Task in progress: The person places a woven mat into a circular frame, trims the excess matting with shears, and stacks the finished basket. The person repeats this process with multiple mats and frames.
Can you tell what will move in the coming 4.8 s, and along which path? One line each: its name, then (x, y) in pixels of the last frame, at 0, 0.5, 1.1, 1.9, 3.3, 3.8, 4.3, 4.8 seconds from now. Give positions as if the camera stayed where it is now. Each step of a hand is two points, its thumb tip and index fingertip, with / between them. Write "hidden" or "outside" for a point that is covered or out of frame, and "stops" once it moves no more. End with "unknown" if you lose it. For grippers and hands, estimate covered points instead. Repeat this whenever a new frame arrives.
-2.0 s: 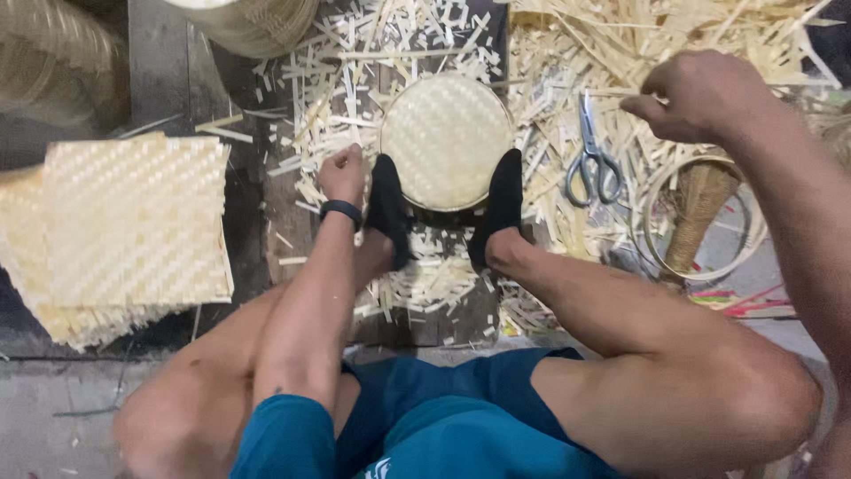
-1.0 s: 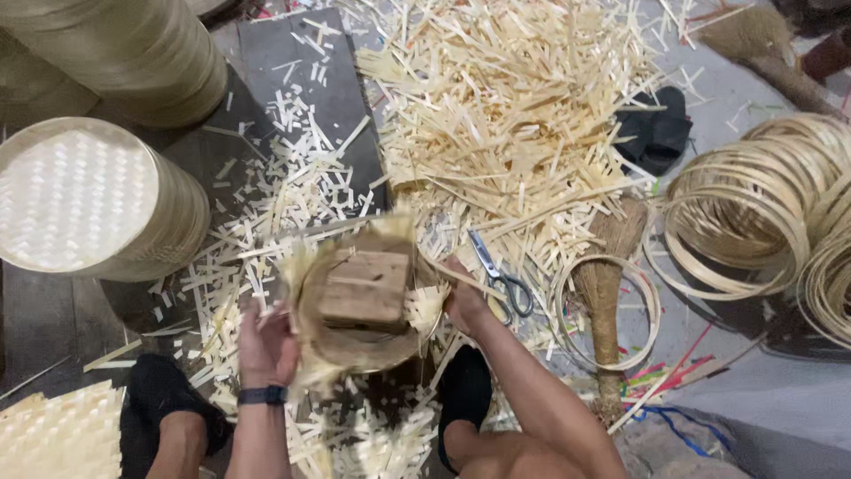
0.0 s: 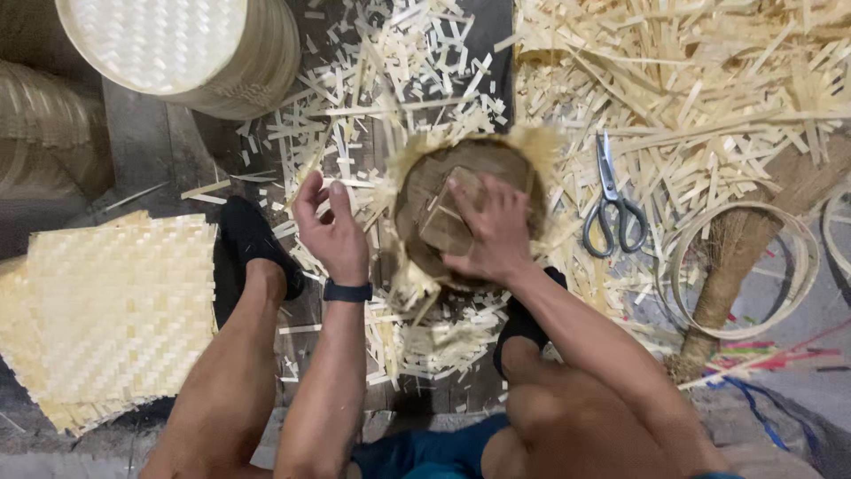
round woven bamboo basket: (469, 213) (467, 223) (457, 222) (459, 229) (457, 238) (454, 239) (448, 239) (446, 240)
round wooden mold: (469, 214) (467, 224) (458, 222) (459, 229) (458, 238) (455, 240) (448, 241) (446, 241)
metal shears: (610, 200) (608, 202) (565, 215) (546, 218) (529, 206) (517, 195) (526, 198) (524, 200)
left hand: (344, 190)/(325, 178) (506, 251)/(446, 190) (499, 239)/(446, 188) (487, 264)/(470, 201) (491, 275)/(462, 201) (467, 294)/(477, 214) (464, 281)/(465, 214) (482, 273)/(432, 204)
right hand: (447, 263)/(452, 185) (587, 231)/(622, 221) (526, 236)/(532, 245) (554, 234)/(571, 227) (545, 220)/(563, 214) (546, 225)/(557, 210) (539, 223)/(553, 218) (543, 216)/(560, 211)

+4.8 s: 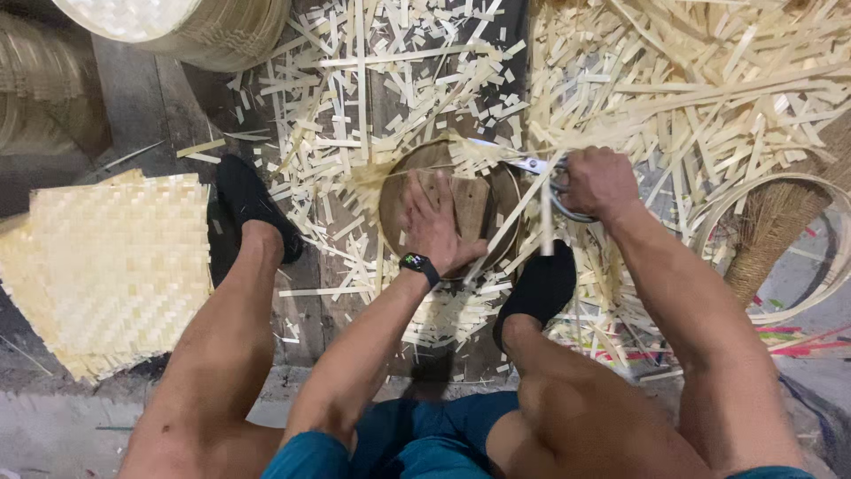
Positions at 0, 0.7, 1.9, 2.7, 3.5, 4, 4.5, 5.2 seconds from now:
round woven bamboo basket: (449, 209) (449, 218) (447, 216) (449, 222) (457, 227) (457, 231) (455, 231) (459, 193)
round wooden mold: (449, 210) (449, 219) (447, 217) (449, 223) (454, 233) (457, 236) (452, 235) (456, 193)
metal shears: (537, 166) (526, 172) (521, 169) (507, 168) (647, 136) stops
left hand: (487, 245)/(435, 169) (454, 272)/(469, 184) (475, 263)/(472, 185) (439, 280)/(485, 215) (468, 162)/(463, 156) (449, 159)/(443, 158) (396, 206)/(390, 204) (406, 228)/(415, 238)
right hand: (559, 184)/(579, 178) (548, 185)/(565, 173) (545, 184)/(563, 171) (531, 191)/(552, 169) (521, 206)/(526, 199) (516, 216)/(523, 216) (517, 225)/(520, 228) (518, 220)/(511, 220)

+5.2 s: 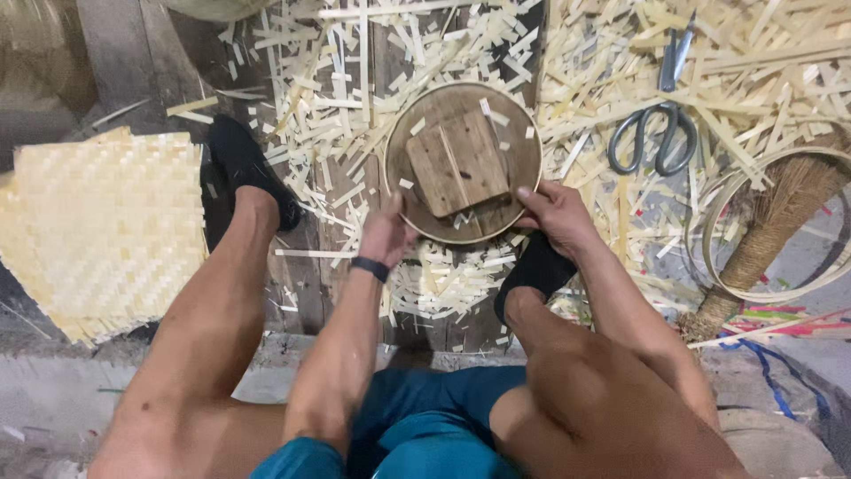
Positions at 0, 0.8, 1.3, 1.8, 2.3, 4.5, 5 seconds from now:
round woven bamboo basket: (461, 162) (468, 124) (445, 123) (364, 123) (445, 144) hidden hidden
round wooden mold: (459, 162) (487, 141) (506, 163) (479, 140) hidden (435, 118) (435, 118)
left hand: (405, 198)/(415, 209) (433, 181)/(423, 150) (378, 122)/(383, 110) (251, 90)/(275, 96) (339, 72)/(364, 84) unknown
right hand: (522, 191)/(514, 191) (474, 171)/(545, 120) (525, 195)/(524, 152) (544, 167)/(505, 160) (523, 218)/(525, 215) (436, 1)/outside unknown

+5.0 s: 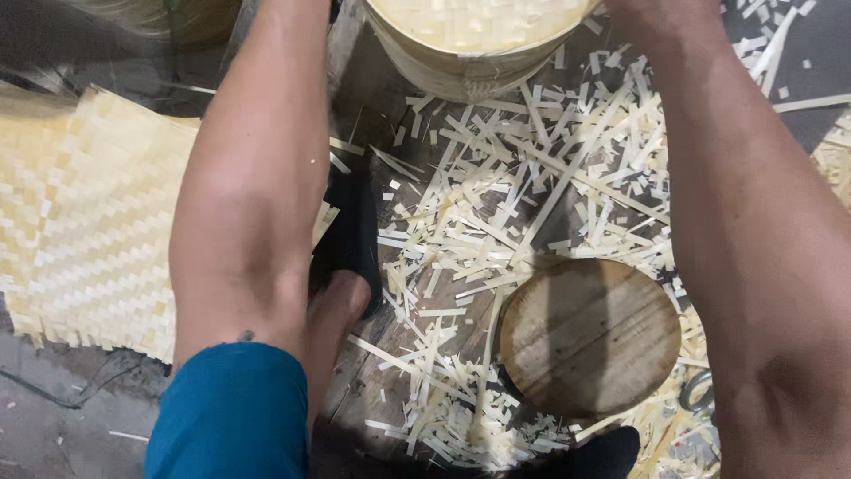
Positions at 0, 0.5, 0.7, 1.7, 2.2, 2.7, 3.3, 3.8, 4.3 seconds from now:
square woven bamboo mat: (133, 226) (133, 226) (194, 210) (477, 341) (586, 328) (574, 307) stops

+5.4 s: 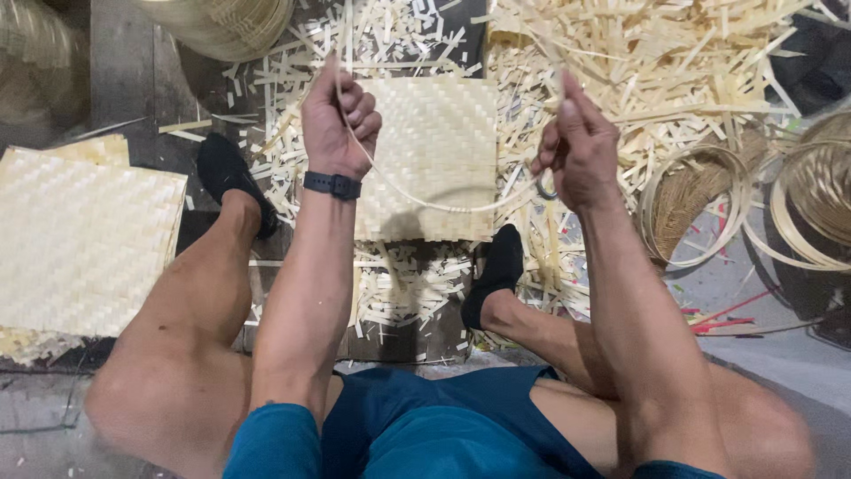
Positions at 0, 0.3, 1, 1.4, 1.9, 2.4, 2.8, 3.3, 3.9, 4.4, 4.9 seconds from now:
square woven bamboo mat: (420, 158) (420, 158) (420, 158) (420, 158) (420, 158) (424, 165) (439, 177) (423, 176) (424, 182) (426, 193) (424, 192)
thin bamboo hoop: (449, 100) (432, 117) (420, 160) (424, 163) (425, 169) (426, 171) (432, 171) (425, 177) (424, 178) (426, 189) (427, 188)
left hand: (322, 56)/(339, 84) (335, 100)/(340, 105) (351, 157)/(346, 150) (357, 162)/(349, 156) (359, 164)/(352, 159) (377, 116)/(365, 103) (418, 102)/(416, 101) (417, 106)/(417, 110) (426, 104)/(414, 121) (409, 101)/(387, 88) (361, 150)/(362, 176)
right hand: (561, 106)/(557, 74) (523, 125)/(524, 116) (487, 154)/(492, 151) (491, 157)/(496, 152) (492, 165)/(496, 163) (419, 209)/(432, 158) (404, 244)/(402, 195) (425, 156)/(431, 120) (465, 116)/(467, 134) (411, 91)/(414, 105) (370, 113)/(413, 131)

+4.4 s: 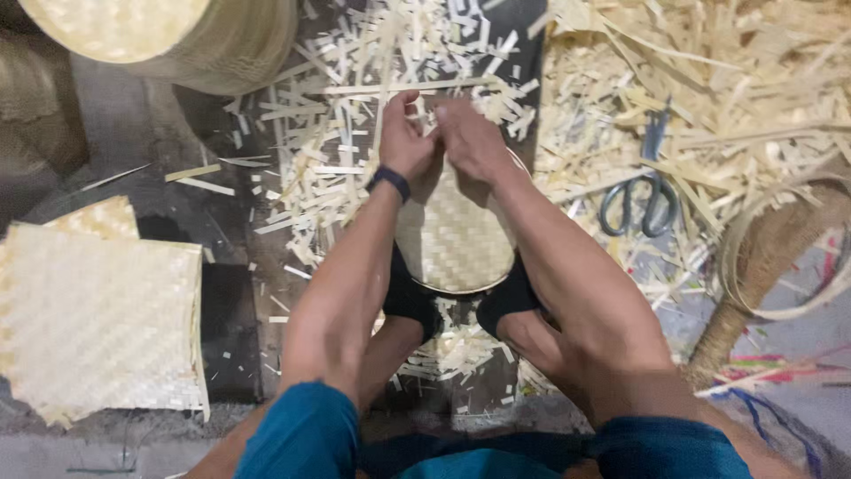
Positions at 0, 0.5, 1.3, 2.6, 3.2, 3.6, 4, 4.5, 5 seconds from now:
round wooden mold: hidden hidden hidden (474, 201) (502, 220) (490, 210) (466, 221) (463, 226) (476, 208)
metal shears: (646, 170) (646, 170) (646, 170) (646, 170) (646, 170) (645, 158) (617, 248) (544, 234) (570, 235)
square woven bamboo mat: (460, 217) (458, 214) (461, 189) (478, 196) (499, 215) (487, 206) (467, 225) (462, 228) (478, 210)
thin bamboo hoop: (460, 217) (461, 211) (461, 189) hidden hidden hidden hidden hidden hidden
left hand: (440, 111)/(412, 92) (383, 168)/(385, 192) (355, 186)/(354, 188) (368, 189)/(381, 194) (439, 201)/(402, 189) (529, 202)/(431, 201) (475, 254)/(485, 181) (492, 271)/(468, 191) (529, 228)/(468, 172)
right hand: (443, 110)/(446, 120) (392, 142)/(445, 154) (675, 225)/(693, 220) (429, 235)/(492, 163) (488, 227)/(518, 181) (616, 207)/(654, 192) (598, 261)/(598, 274) (527, 239)/(538, 248) (563, 252)/(588, 238)

